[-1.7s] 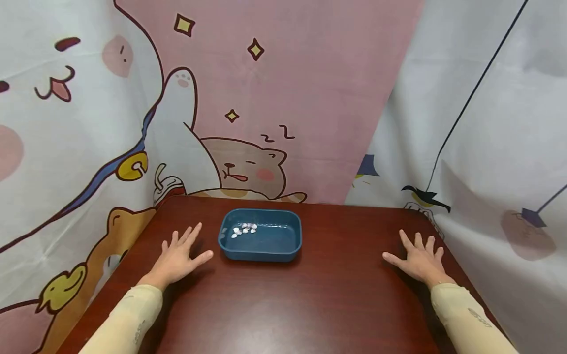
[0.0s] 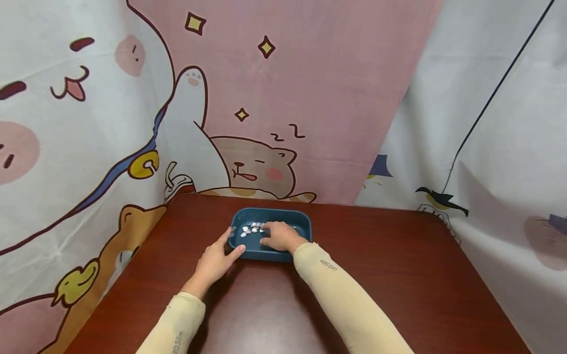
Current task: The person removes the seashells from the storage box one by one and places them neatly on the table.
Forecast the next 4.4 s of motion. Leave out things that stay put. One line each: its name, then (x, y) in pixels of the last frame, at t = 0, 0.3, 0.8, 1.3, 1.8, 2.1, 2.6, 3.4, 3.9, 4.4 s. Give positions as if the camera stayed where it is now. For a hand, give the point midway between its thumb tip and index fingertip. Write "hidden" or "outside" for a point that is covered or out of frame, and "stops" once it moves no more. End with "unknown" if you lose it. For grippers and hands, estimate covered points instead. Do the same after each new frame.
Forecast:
small white seashell: (261, 230) hidden hidden hidden hidden hidden hidden hidden (328, 240) (327, 240)
right hand: (266, 236) (264, 237) (271, 238) (271, 238) (271, 239) (271, 242) (277, 244) (335, 240) stops

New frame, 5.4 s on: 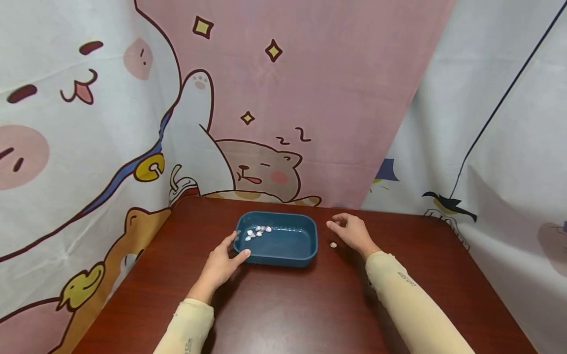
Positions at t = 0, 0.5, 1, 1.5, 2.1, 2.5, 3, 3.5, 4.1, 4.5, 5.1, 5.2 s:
small white seashell: (268, 229) (268, 229) (268, 229) (268, 229) (268, 228) hidden hidden hidden (325, 219) (353, 243) (341, 245) (340, 245)
right hand: (335, 222) (287, 225) (285, 228) (281, 235) (277, 235) (277, 241) (279, 247) (280, 244) (331, 216) (359, 238) (348, 242) (347, 242)

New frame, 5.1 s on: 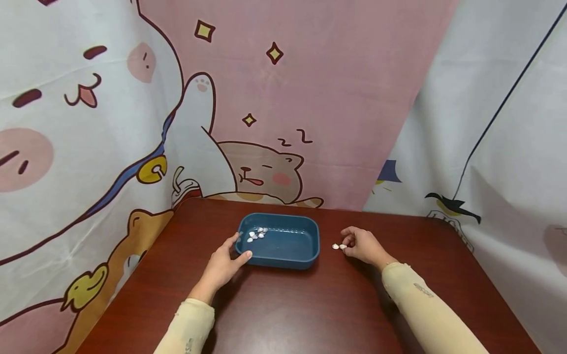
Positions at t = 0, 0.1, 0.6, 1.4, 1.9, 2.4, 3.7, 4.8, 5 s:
right hand: (350, 244) (349, 244) (349, 245) (318, 220) (269, 239) (260, 245) (269, 244) stops

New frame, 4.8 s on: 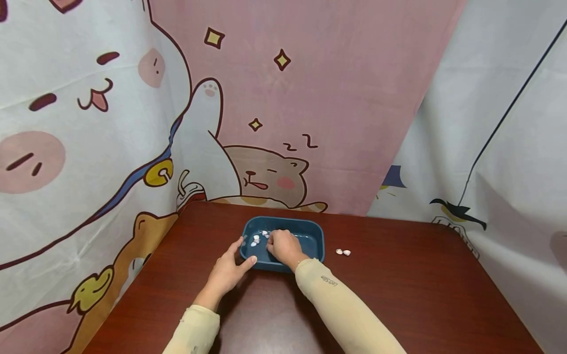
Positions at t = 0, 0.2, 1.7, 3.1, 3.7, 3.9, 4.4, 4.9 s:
right hand: (275, 248) (273, 248) (336, 252) (317, 253) stops

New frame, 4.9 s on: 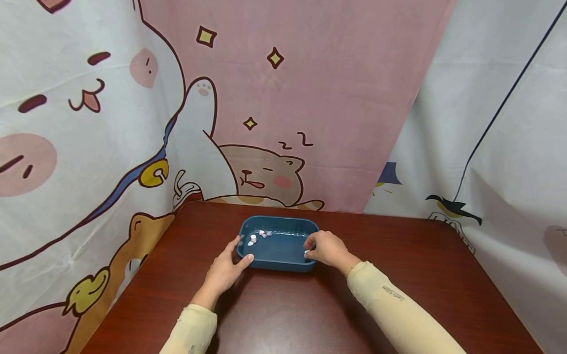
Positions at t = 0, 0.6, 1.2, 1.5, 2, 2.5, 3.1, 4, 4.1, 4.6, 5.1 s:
right hand: (311, 253) (311, 253) (309, 235) (311, 226) (312, 231) (313, 230) (314, 232) (313, 230) stops

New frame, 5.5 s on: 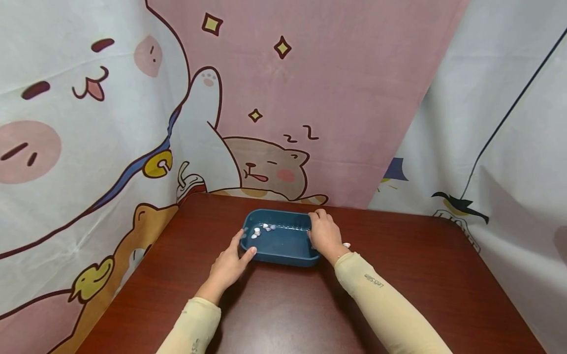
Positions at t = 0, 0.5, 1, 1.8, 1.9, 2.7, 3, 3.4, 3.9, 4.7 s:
small white seashell: (316, 246) (316, 246) (316, 246) (319, 247) hidden hidden hidden (359, 248) (356, 246) (354, 246)
right hand: (315, 223) (317, 222) (322, 226) (322, 247) (325, 249) (336, 221) (365, 244) (368, 250) (362, 249) (369, 238)

